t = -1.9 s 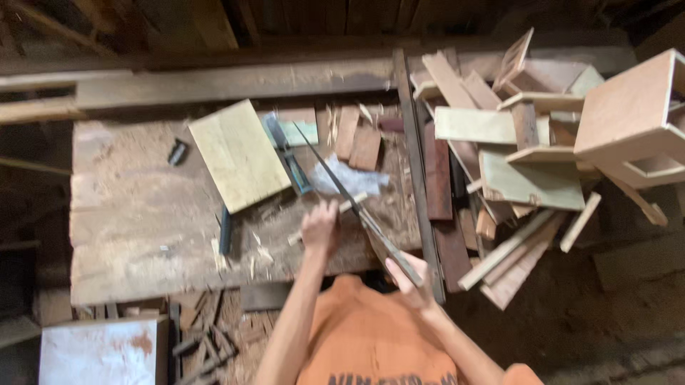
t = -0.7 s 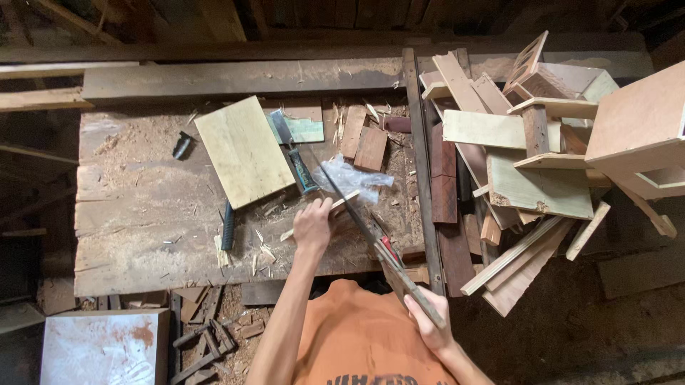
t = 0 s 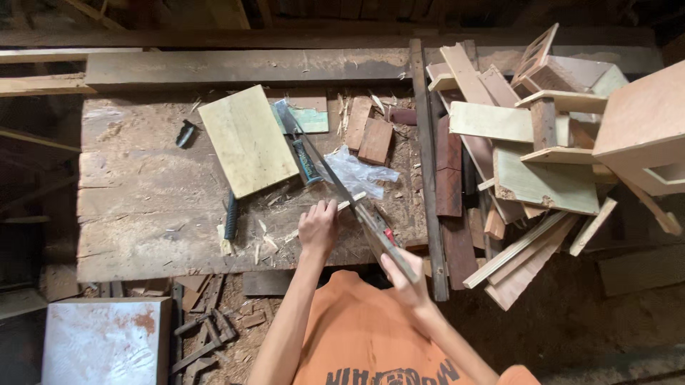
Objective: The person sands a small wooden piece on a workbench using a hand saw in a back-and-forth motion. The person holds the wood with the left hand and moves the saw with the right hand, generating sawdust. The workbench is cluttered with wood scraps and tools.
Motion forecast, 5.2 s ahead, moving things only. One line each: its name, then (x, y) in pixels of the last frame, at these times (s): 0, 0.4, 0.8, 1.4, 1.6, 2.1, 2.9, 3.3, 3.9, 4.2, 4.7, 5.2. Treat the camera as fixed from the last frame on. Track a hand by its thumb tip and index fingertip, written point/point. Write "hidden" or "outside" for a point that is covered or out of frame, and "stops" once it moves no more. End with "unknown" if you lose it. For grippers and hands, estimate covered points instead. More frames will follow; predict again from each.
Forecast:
hand saw with wooden handle: (358, 209) (362, 216) (371, 233) (357, 211) (373, 237) (376, 237) (361, 208) (370, 222) (362, 202) (375, 224) (371, 225) (367, 225)
right hand: (387, 261)/(390, 271) (396, 270)/(395, 277) (408, 290)/(407, 296) (390, 266)/(395, 277) (409, 294)/(405, 292) (409, 291)/(412, 300) (395, 263)/(396, 272) (408, 275)/(410, 285) (393, 257)/(394, 266) (412, 280)/(414, 290) (410, 282)/(408, 287) (404, 285)/(408, 296)

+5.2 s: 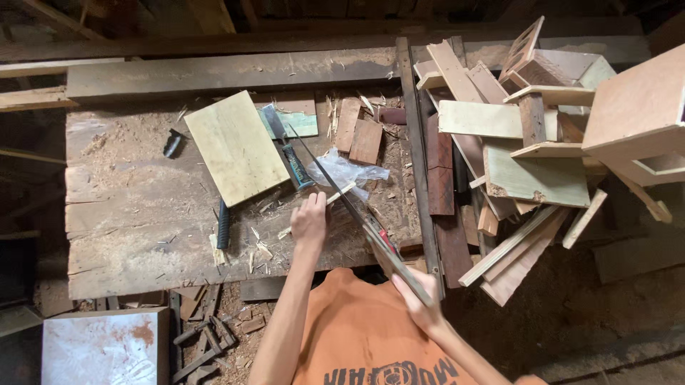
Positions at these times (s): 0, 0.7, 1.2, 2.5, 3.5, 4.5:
hand saw with wooden handle: (361, 221) (355, 209) (360, 217) (359, 200) (357, 206) (370, 226)
right hand: (399, 280)/(403, 291) (392, 266)/(397, 279) (397, 273)/(398, 283) (392, 258)/(396, 271) (391, 264)/(394, 276) (409, 283)/(411, 294)

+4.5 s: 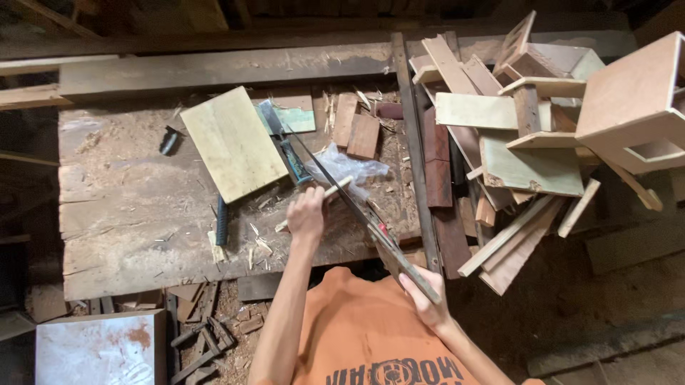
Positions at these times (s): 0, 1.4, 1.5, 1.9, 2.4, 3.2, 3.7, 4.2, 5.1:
hand saw with wooden handle: (365, 221) (352, 208) (366, 227) (347, 196) (349, 199) (353, 206) (352, 201) (353, 205) (368, 223)
left hand: (327, 195)/(319, 200) (318, 206)/(322, 203) (317, 208)/(322, 203) (317, 199)/(323, 196) stops
right hand: (405, 276)/(408, 287) (387, 262)/(391, 273) (403, 283)/(400, 287) (384, 256)/(385, 266) (387, 255)/(389, 264) (394, 259)/(398, 269) (392, 256)/(392, 265) (391, 257)/(394, 268) (409, 280)/(409, 289)

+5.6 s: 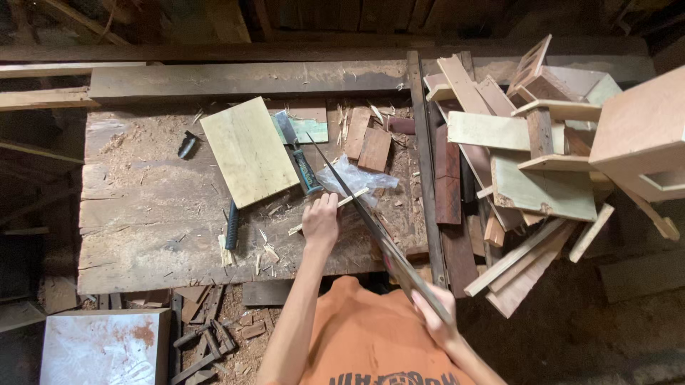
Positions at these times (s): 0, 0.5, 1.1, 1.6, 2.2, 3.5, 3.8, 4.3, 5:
hand saw with wooden handle: (376, 231) (358, 200) (392, 197) (364, 201) (369, 206) (367, 216) (366, 212) (365, 209) (374, 235)
small thin wooden board: (329, 213) (325, 210) (325, 197) (320, 199) (318, 198) (325, 209) (335, 222) (331, 214) (325, 215)
left hand: (327, 205)/(332, 203) (337, 202)/(336, 196) (339, 185)/(330, 186) (334, 183)/(324, 187) (332, 185)/(325, 187) (334, 196)/(327, 194) (343, 203)/(343, 205) (339, 204)/(340, 203) (335, 197)/(331, 201)
right hand: (416, 293)/(413, 299) (395, 250)/(389, 250) (424, 255)/(422, 264) (407, 256)/(410, 269) (413, 261)/(414, 276) (403, 276)/(405, 286) (398, 266)/(398, 278) (399, 267)/(400, 279) (412, 291)/(411, 303)

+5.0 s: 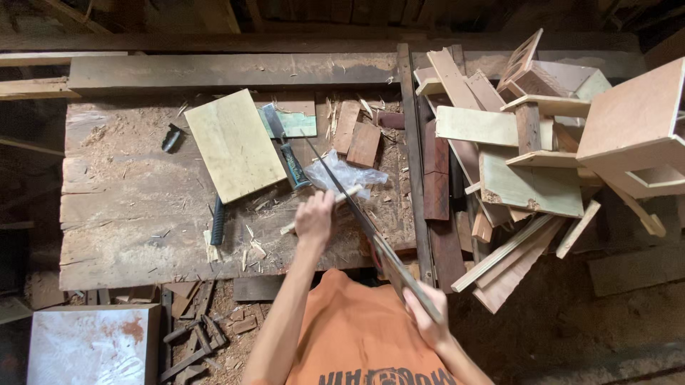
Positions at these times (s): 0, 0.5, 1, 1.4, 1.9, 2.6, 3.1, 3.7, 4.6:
hand saw with wooden handle: (370, 232) (369, 227) (361, 214) (358, 204) (358, 205) (372, 237) (374, 237) (367, 217) (367, 209)
left hand: (332, 193)/(328, 198) (336, 201)/(331, 207) (334, 208)/(337, 207) (336, 204)/(336, 197) (328, 202)/(333, 200) (329, 192)/(321, 199) (330, 198)/(326, 202) (334, 208)/(337, 207) (333, 201)/(336, 201)
right hand: (408, 289)/(407, 301) (407, 287)/(400, 286) (394, 270)/(395, 282) (385, 265)/(385, 274) (391, 262)/(394, 275) (408, 295)/(406, 306) (412, 297)/(409, 305) (400, 278)/(399, 286) (396, 270)/(392, 276)

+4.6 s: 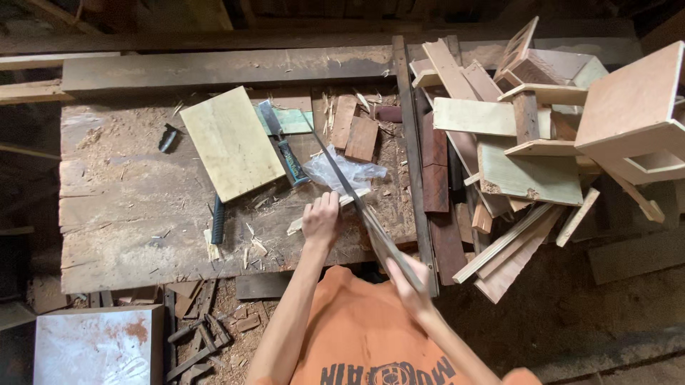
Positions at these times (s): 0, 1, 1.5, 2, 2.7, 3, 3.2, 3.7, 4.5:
hand saw with wooden handle: (361, 205) (357, 199) (352, 217) (357, 222) (351, 216) (362, 231) (344, 203) (344, 203) (362, 230)
small thin wooden board: (329, 212) (329, 210) (313, 213) (308, 205) (312, 213) (310, 210) (314, 212) (317, 215) (312, 210)
left hand: (327, 198)/(330, 198) (330, 208)/(333, 199) (314, 202)/(318, 197) (318, 193)/(315, 191) (319, 200)/(320, 198) (314, 201)/(316, 199) (318, 198)/(320, 200) (318, 200)/(321, 196) (313, 197)/(315, 198)
right hand: (391, 265)/(388, 270) (388, 256)/(386, 266) (381, 266)/(384, 277) (392, 278)/(393, 287) (387, 271)/(390, 284) (396, 283)/(395, 292) (376, 257)/(378, 269) (373, 253)/(376, 266) (400, 288)/(396, 296)

